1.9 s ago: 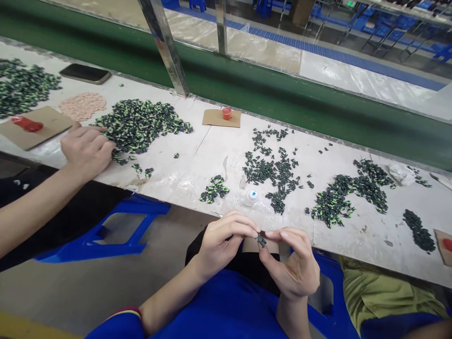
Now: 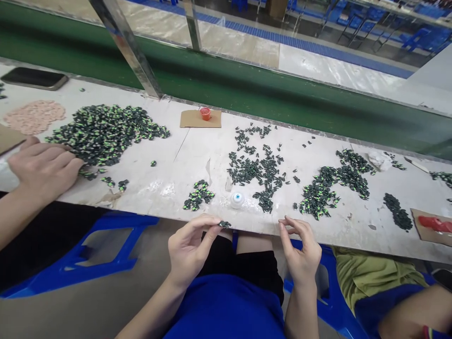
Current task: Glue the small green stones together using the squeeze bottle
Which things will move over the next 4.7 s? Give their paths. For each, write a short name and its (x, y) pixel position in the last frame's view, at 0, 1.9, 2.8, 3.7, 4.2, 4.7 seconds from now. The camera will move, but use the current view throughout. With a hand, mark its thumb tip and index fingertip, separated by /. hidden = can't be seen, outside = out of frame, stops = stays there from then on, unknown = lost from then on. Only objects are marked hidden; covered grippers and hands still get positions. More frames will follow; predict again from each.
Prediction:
small dark green stone piece: (225, 224) (252, 240) (257, 249) (252, 250) (250, 250) (247, 250)
crumpled white cloth: (379, 160) (343, 210) (262, 246) (252, 240) (267, 238) (253, 241)
left hand: (220, 225)/(220, 223) (237, 233)/(247, 235) (239, 253)/(249, 247) (238, 253)/(250, 251) (238, 250)/(245, 256) (233, 248)/(245, 249)
right hand: (284, 225)/(283, 217) (357, 210)/(358, 200) (272, 269)/(258, 274) (268, 265)/(251, 255) (267, 259)/(260, 250) (262, 264)/(245, 260)

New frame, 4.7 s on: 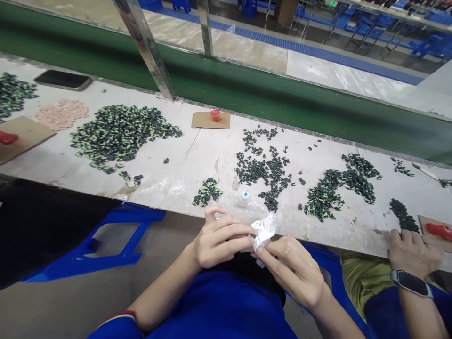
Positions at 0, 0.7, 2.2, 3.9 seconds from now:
small dark green stone piece: (255, 243) (252, 243) (249, 235) hidden
crumpled white cloth: (263, 234) (262, 235) (249, 248) (370, 242)
left hand: (243, 241)/(253, 243) (239, 245)/(249, 243) (251, 233)/(253, 235) (330, 196)/(327, 205)
right hand: (269, 258)/(254, 252) (280, 238)/(260, 233) (254, 241)/(250, 243) (361, 247)/(349, 236)

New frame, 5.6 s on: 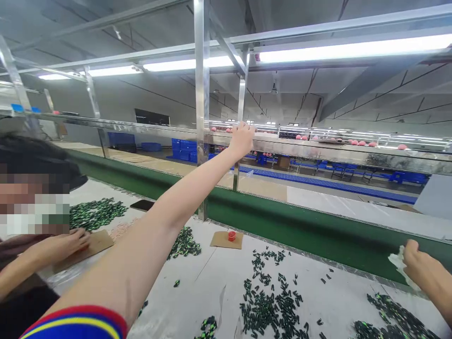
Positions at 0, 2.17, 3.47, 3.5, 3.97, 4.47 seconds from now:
crumpled white cloth: (403, 266) (232, 333) (329, 307) (331, 312) (347, 318) (347, 318)
left hand: (248, 139)/(255, 134) (269, 330)/(236, 321) (352, 300)/(336, 299) (356, 304)/(337, 299) outside outside

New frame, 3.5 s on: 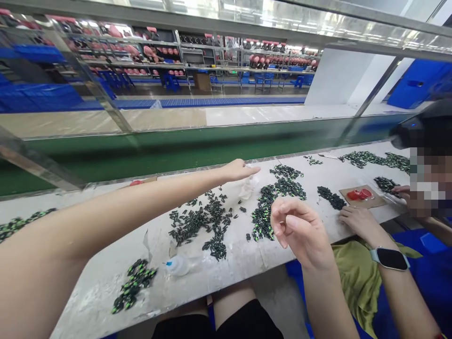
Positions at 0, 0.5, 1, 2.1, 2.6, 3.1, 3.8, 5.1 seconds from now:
crumpled white cloth: (249, 185) (258, 180) stops
left hand: (258, 170)/(248, 175) (262, 237)/(272, 238) (232, 242)/(242, 252) outside unknown
right hand: (285, 217)/(282, 213) (272, 234)/(267, 229) (245, 242)/(233, 245) unknown

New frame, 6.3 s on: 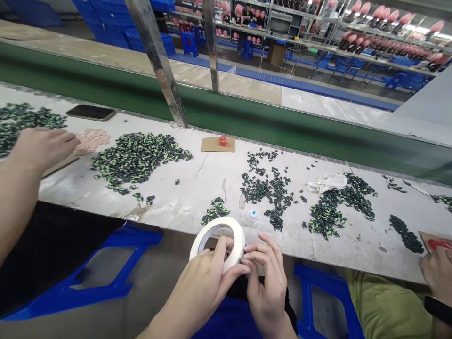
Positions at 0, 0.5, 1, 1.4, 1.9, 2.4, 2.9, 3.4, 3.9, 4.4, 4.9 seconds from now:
crumpled white cloth: (327, 183) (327, 183) (327, 183) (327, 183) (327, 185) (325, 225) (274, 231) (271, 234) (275, 239) stops
roll of white tape: (218, 247) (215, 251) (223, 249) (194, 196) (220, 175) stops
squeeze bottle with blue tip: (251, 217) (251, 217) (251, 217) (251, 217) (251, 217) (247, 220) (257, 227) (259, 221) (262, 222) (263, 220) (260, 223)
left hand: (239, 256)/(236, 255) (232, 260)/(232, 263) (238, 261)/(240, 255) (213, 198)/(209, 195) (223, 185)/(221, 181) (252, 228)/(249, 209) (261, 238)/(260, 220) (260, 232)/(261, 211) (260, 233)/(263, 213) (260, 232)/(262, 209) (254, 225)/(260, 212)
right hand: (253, 257)/(244, 262) (251, 258)/(244, 264) (258, 261)/(249, 267) (343, 215)/(345, 211) (338, 179)/(339, 182) (329, 204)/(328, 205) (283, 217)/(280, 218) (284, 221)/(274, 216) (281, 218)/(275, 215) (281, 226)/(276, 211) (274, 227)/(269, 223)

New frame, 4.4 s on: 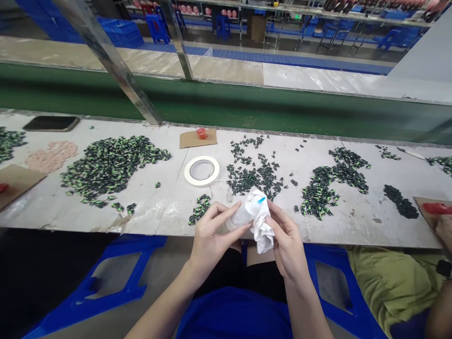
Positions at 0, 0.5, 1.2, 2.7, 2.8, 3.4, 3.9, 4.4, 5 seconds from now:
crumpled white cloth: (263, 226) (261, 228) (298, 223) (266, 200) (267, 202) (279, 198) (269, 195) (265, 195) (352, 142)
squeeze bottle with blue tip: (246, 211) (244, 215) (237, 194) (243, 196) (239, 193) (243, 199) (247, 204) (249, 203) (212, 191)
left hand: (246, 224)/(244, 200) (239, 217)/(242, 204) (243, 204)/(234, 191) (241, 205)/(236, 200) (240, 203)/(230, 196) (242, 208)/(249, 200) (252, 217)/(242, 203) (246, 210)/(244, 207) (213, 195)/(214, 194)
right hand: (264, 215)/(262, 200) (259, 217)/(254, 213) (303, 218)/(301, 210) (268, 200)/(283, 188) (272, 201)/(282, 189) (283, 201)/(290, 198) (272, 195)/(285, 182) (268, 195)/(279, 185) (354, 148)/(360, 146)

